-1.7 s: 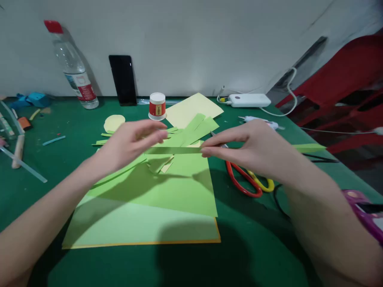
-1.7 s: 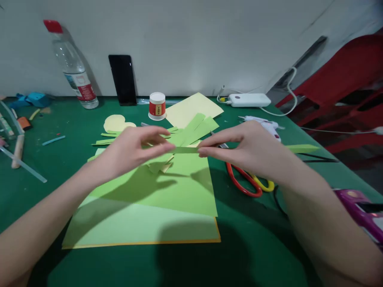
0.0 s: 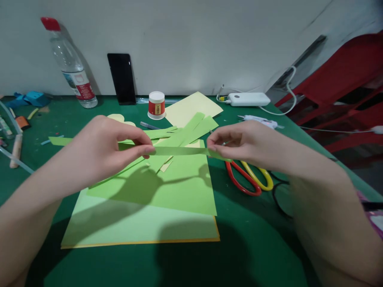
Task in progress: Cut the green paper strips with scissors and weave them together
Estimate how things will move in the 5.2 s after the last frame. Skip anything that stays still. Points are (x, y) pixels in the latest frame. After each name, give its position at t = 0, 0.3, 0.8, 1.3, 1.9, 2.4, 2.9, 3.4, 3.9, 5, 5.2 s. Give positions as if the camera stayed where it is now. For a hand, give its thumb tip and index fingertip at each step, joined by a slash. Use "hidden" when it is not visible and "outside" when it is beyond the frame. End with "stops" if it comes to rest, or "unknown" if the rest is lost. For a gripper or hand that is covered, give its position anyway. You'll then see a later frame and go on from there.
long green paper strips: (153, 150) (148, 152) (167, 164) (153, 155) (170, 170) (157, 165) (161, 141) (177, 148) (178, 162) (131, 185) (133, 187)
left hand: (155, 150)/(150, 156) (156, 152)/(152, 158) (172, 167)/(169, 174) (159, 156)/(157, 163) (173, 177)/(164, 183) (169, 168)/(157, 176) (167, 140)/(161, 147) (185, 148)/(182, 158) (185, 161)/(172, 172) (185, 152)/(182, 166) (186, 162)/(184, 178)

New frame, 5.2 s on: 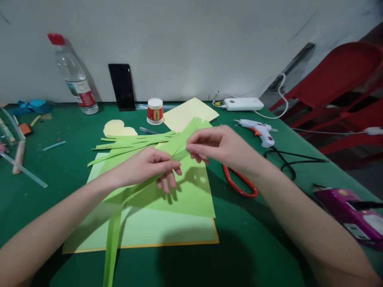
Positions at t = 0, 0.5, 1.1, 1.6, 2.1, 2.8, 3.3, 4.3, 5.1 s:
scissors with red and yellow handles: (233, 171) (233, 171) (233, 171) (234, 162) (253, 160) (201, 187) (202, 184) (211, 182) (215, 184)
long green paper strips: (135, 190) (119, 84) (122, 150) (136, 148) (136, 146) (133, 147) (137, 148) (146, 144) (158, 147)
left hand: (184, 166)/(182, 181) (155, 128)/(162, 133) (173, 156)/(171, 172) (174, 154)/(174, 157) (172, 151)/(174, 153) (165, 145)/(168, 149) (168, 150)/(171, 151) (170, 144)/(163, 165) (184, 163)/(183, 170)
right hand: (189, 149)/(191, 152) (222, 113)/(224, 116) (184, 157)/(184, 163) (239, 177)/(235, 155) (241, 161)/(230, 161) (208, 202)/(181, 203) (203, 196)/(183, 196) (211, 190)/(202, 214) (212, 193)/(195, 200)

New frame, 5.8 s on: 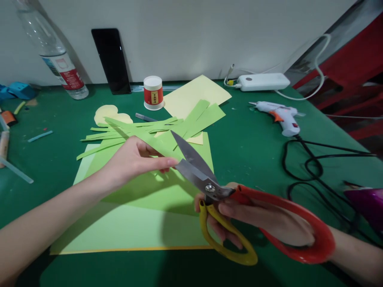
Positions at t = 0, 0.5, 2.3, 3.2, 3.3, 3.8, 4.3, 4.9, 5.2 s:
scissors with red and yellow handles: (223, 199) (222, 199) (226, 212) (227, 193) (227, 195) (228, 197) (229, 199) (226, 200) (223, 205)
long green paper strips: (148, 140) (151, 136) (138, 155) (145, 135) (145, 135) (145, 135) (147, 133) (141, 135) (147, 139)
left hand: (179, 164)/(174, 166) (179, 163)/(178, 164) (158, 175)/(160, 155) (160, 144)/(166, 142) (159, 143)/(167, 140) (161, 148)/(166, 142) (156, 136)/(164, 145) (166, 152)/(172, 161) (177, 157)/(182, 159)
right hand: (216, 203)/(202, 219) (213, 205)/(203, 218) (219, 221)/(206, 224) (228, 202)/(210, 217) (231, 205)/(208, 218) (235, 209)/(212, 223) (231, 210)/(208, 223) (222, 211)/(201, 219) (215, 213)/(195, 214)

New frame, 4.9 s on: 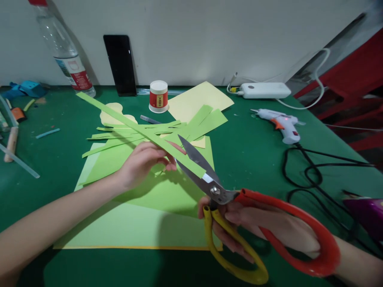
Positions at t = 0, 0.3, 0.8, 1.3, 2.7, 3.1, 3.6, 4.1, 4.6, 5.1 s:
scissors with red and yellow handles: (227, 202) (225, 206) (227, 212) (226, 210) (222, 213) (247, 175) (241, 162) (253, 166) stops
long green paper strips: (150, 136) (155, 140) (160, 148) (162, 146) (171, 142) (102, 79) (103, 111) (141, 137) (172, 150) (147, 189)
left hand: (173, 152)/(177, 161) (182, 158)/(187, 160) (193, 178)/(192, 178) (190, 177)/(191, 167) (170, 133)/(177, 142) (116, 78)/(115, 78) (141, 113)/(131, 118) (185, 170)/(209, 207) (176, 165)/(179, 158) (187, 172)/(193, 185)
right hand: (224, 210)/(203, 218) (217, 212)/(198, 213) (217, 216)/(202, 225) (215, 213)/(201, 221) (215, 228)/(193, 216) (224, 171)/(228, 173) (233, 158)/(237, 152) (204, 129)/(199, 139) (194, 150)/(206, 154) (184, 168)/(184, 160)

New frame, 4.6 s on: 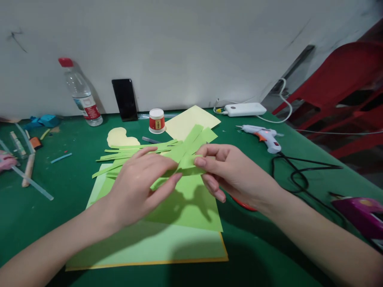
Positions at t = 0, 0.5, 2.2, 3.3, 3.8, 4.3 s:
long green paper strips: (174, 166) (158, 195) (207, 207) (201, 205) (198, 206) (195, 206)
left hand: (177, 177)/(179, 172) (184, 180)/(190, 190) outside/(169, 279) (182, 178)/(178, 200) (177, 176)/(175, 192) (178, 184)/(175, 197)
right hand: (188, 165)/(197, 167) (183, 178)/(182, 173) (197, 133)/(202, 137) (183, 164)/(188, 175) (185, 156)/(190, 169) (184, 159)/(188, 168)

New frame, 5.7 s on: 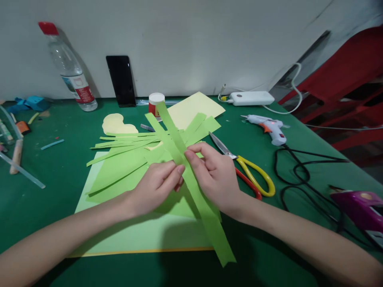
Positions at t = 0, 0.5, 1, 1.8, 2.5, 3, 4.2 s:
long green paper strips: (191, 179) (190, 182) (188, 174) (189, 177) (178, 162) (184, 168) (192, 140)
left hand: (184, 167)/(180, 189) (183, 166)/(181, 187) (189, 171)/(175, 191) (184, 169)/(180, 192) (172, 152)/(171, 175) (184, 168)/(181, 195) (189, 170)/(181, 191)

